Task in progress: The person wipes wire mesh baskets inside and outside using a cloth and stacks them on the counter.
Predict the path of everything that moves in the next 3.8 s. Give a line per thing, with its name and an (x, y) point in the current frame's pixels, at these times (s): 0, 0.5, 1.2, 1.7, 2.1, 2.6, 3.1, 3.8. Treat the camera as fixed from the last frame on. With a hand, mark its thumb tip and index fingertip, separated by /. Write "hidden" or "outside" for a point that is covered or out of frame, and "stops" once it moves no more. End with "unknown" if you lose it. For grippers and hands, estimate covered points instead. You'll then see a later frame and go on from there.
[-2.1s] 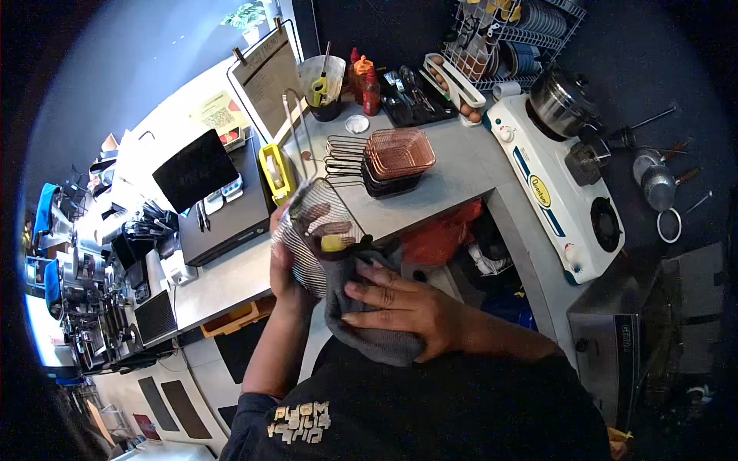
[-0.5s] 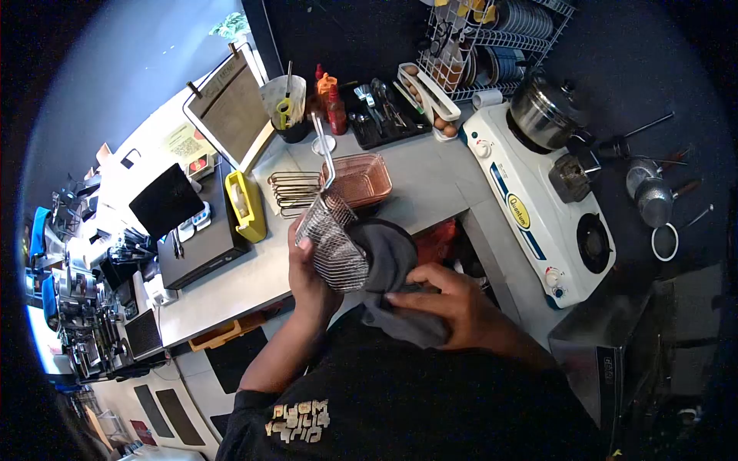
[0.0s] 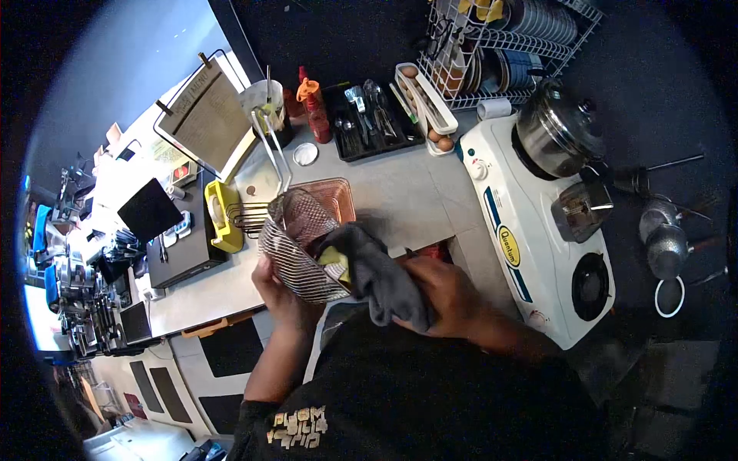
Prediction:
silver wire mesh basket: (302, 245) (380, 266) (325, 271) (250, 304) (286, 298) (423, 243) (431, 217) (313, 252)
gray and yellow cloth: (375, 274) (428, 272) (366, 285) (273, 321) (317, 317) (463, 253) (470, 222) (349, 262)
left hand: (259, 257)/(294, 216) (353, 283)/(348, 214) (282, 286)/(284, 293) (221, 308)/(222, 317) (239, 299)/(239, 308) (340, 260)/(342, 268) (345, 243)/(351, 259) (239, 269)/(239, 285)
right hand: (391, 320)/(392, 266) (415, 309)/(405, 267) (344, 311)/(342, 280) (262, 333)/(259, 305) (301, 330)/(297, 303) (439, 270)/(440, 244) (453, 245)/(447, 214) (332, 280)/(328, 256)

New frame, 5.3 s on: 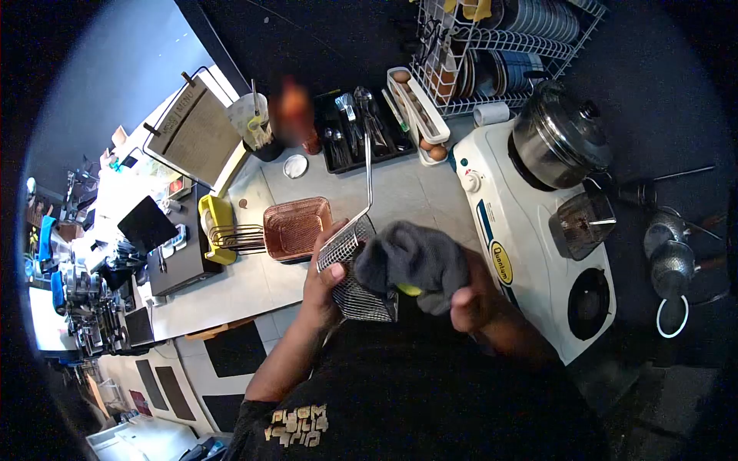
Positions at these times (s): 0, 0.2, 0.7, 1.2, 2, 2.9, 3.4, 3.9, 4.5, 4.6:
silver wire mesh basket: (355, 274) (358, 297) (267, 355) (207, 352) (265, 339) (358, 266) (304, 343) (240, 399) (264, 389) (271, 375)
gray and yellow cloth: (413, 265) (382, 231) (337, 290) (240, 334) (292, 350) (412, 260) (358, 333) (287, 374) (263, 360) (284, 347)
left hand: (345, 269)/(354, 226) (338, 278)/(353, 232) (241, 344)/(287, 295) (228, 377)/(190, 325) (296, 376)/(264, 309) (379, 312)/(356, 234) (320, 372)/(309, 302) (217, 404)/(261, 365) (217, 363)/(268, 331) (221, 356)/(268, 314)
right hand: (433, 299)/(411, 250) (385, 283)/(385, 250) (303, 270)/(325, 227) (224, 320)/(233, 278) (302, 338)/(307, 289) (411, 255)/(410, 242) (347, 329)/(349, 313) (276, 365)/(277, 339) (255, 370)/(256, 359) (282, 372)/(280, 357)

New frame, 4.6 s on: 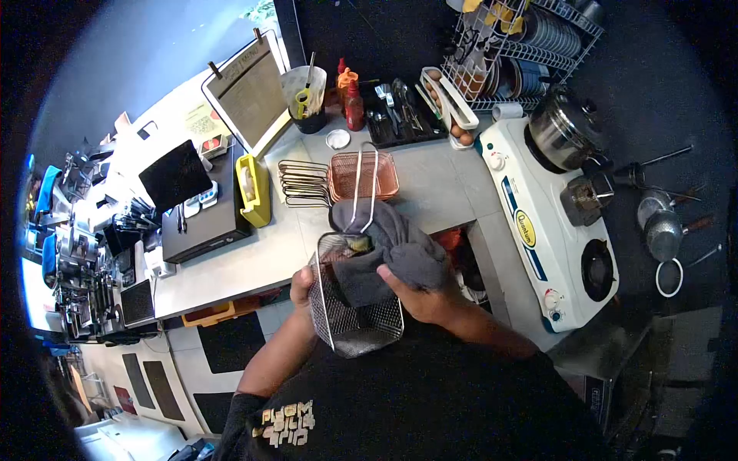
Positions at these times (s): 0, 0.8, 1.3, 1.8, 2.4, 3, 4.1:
silver wire mesh basket: (356, 297) (418, 193) (416, 237) (306, 292) (299, 276) (413, 220) (366, 218)
gray and yellow cloth: (390, 249) (481, 193) (466, 199) (324, 259) (328, 288) (425, 284) (437, 218)
left hand: (304, 269)/(352, 234) (390, 194)/(390, 157) (365, 201)/(390, 189) (266, 233)/(293, 238) (284, 238)/(312, 243) (378, 205)/(423, 224) (299, 208)/(338, 194)
right hand: (380, 282)/(382, 263) (488, 221)/(478, 199) (463, 248)/(444, 205) (340, 302)/(310, 254) (330, 339)/(300, 298) (437, 289)/(406, 259) (425, 236)/(418, 215)

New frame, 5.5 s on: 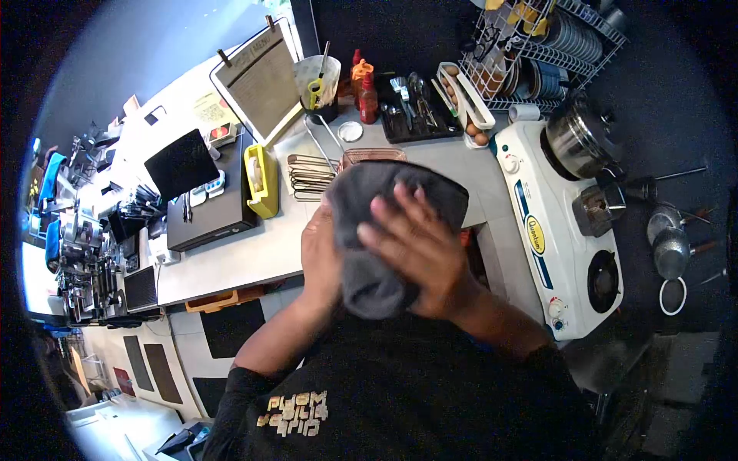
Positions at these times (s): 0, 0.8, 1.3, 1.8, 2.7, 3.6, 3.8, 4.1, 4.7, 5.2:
silver wire mesh basket: (334, 190) (443, 183) (417, 256) (304, 312) (252, 253) (269, 310) (237, 274) (254, 288) (250, 260) (270, 314)
gray and yellow cloth: (390, 234) (474, 219) (414, 209) (293, 265) (299, 271) (333, 307) (266, 326) (291, 303) (226, 329) (299, 291)
left hand: (328, 203)/(358, 191) (374, 158)/(443, 164) (350, 228)/(410, 217) (237, 270)/(308, 254) (211, 256)/(236, 230) (216, 293)/(236, 264) (220, 286)/(215, 261) (227, 293)/(223, 266) (209, 273)/(254, 257) (278, 348)/(273, 318)
right hand: (389, 274)/(377, 231) (483, 242)/(463, 196) (437, 248)/(409, 200) (330, 280)/(289, 242) (293, 305)/(289, 278) (311, 278)/(321, 232) (264, 336)/(267, 265) (282, 309)/(290, 241) (246, 332)/(220, 302) (312, 277)/(309, 235)

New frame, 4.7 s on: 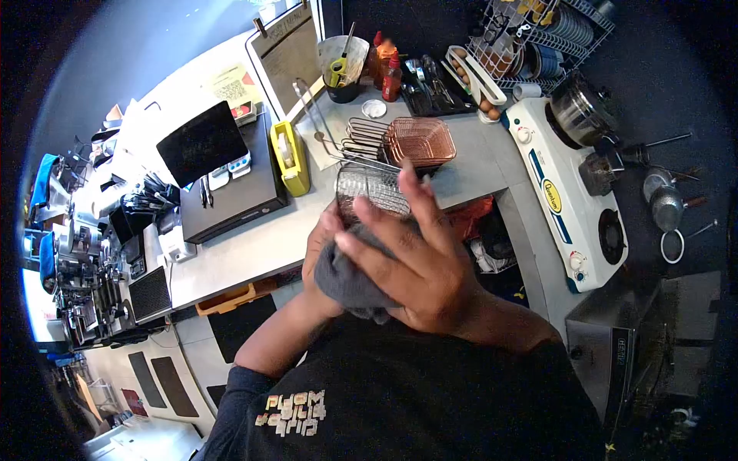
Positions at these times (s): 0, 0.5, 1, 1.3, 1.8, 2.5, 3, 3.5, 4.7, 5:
silver wire mesh basket: (371, 198) (383, 261) (346, 188) (479, 177) (552, 138) (514, 165) (511, 174) (500, 167) (452, 180) (425, 182)
gray and yellow cloth: (355, 277) (422, 228) (430, 277) (512, 197) (545, 156) (579, 163) (529, 164) (525, 178) (465, 216) (442, 215)
stack of copper and black wire baskets: (415, 148) (415, 148) (415, 148) (415, 148) (415, 148) (415, 148) (415, 148) (415, 148) (396, 143) (392, 134)
copper wire mesh basket: (422, 139) (422, 139) (422, 139) (422, 139) (422, 139) (422, 139) (422, 139) (422, 139) (399, 126) (395, 117)
left hand: (319, 217)/(365, 198) (400, 297)/(385, 266) (332, 237)/(316, 192) (490, 226)/(464, 170) (563, 178)/(557, 149) (515, 189)/(516, 187) (509, 195)/(508, 188) (407, 202)/(374, 179) (399, 178)/(392, 161) (394, 181)/(388, 156)
right hand: (374, 278)/(355, 240) (437, 211)/(433, 171) (449, 279)/(433, 242) (505, 199)/(503, 172) (547, 155)/(528, 152) (580, 138)/(572, 135) (504, 152)/(499, 147) (512, 151)/(508, 152) (475, 185)/(477, 187) (451, 186)/(451, 189)

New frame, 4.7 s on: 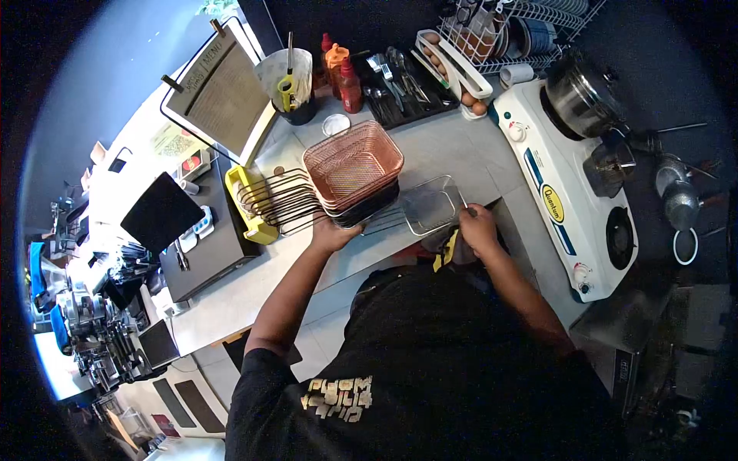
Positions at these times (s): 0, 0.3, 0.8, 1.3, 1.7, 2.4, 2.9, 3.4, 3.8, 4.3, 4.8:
silver wire mesh basket: (432, 205) (400, 210) (402, 215) (399, 222) (396, 226) (405, 221) (394, 215) (383, 217) stops
gray and yellow cloth: (450, 245) (424, 246) (440, 244) (446, 231) (445, 230) (459, 216) (463, 209) (441, 213) (432, 212) (440, 210) (437, 201)
stack of copper and black wire baskets: (355, 182) (348, 172) (385, 177) (405, 184) (408, 189) (403, 191) (390, 185) (380, 184) (376, 189) (380, 183) (380, 183)
copper wire mesh basket: (353, 164) (347, 155) (394, 158) (419, 170) (422, 178) (412, 180) (399, 173) (383, 174) (380, 179) (387, 173) (400, 139)
left hand: (365, 223)/(357, 199) (360, 226)/(350, 196) (367, 228)/(345, 179) (382, 235)/(371, 183) (351, 243)/(329, 224) (325, 227)/(329, 228) (311, 226)/(316, 228) (302, 218)/(309, 225) (297, 224)/(287, 219) (302, 203)/(276, 184) (302, 202)/(279, 193)
right hand: (460, 209)/(462, 209) (431, 213)/(433, 213) (417, 215)/(430, 189) (422, 226)/(406, 189) (428, 223)/(411, 189) (443, 206)/(430, 154) (428, 163)/(438, 166) (417, 163)/(428, 165) (413, 168)/(427, 168) (413, 163)/(425, 172) (426, 141)/(434, 155)

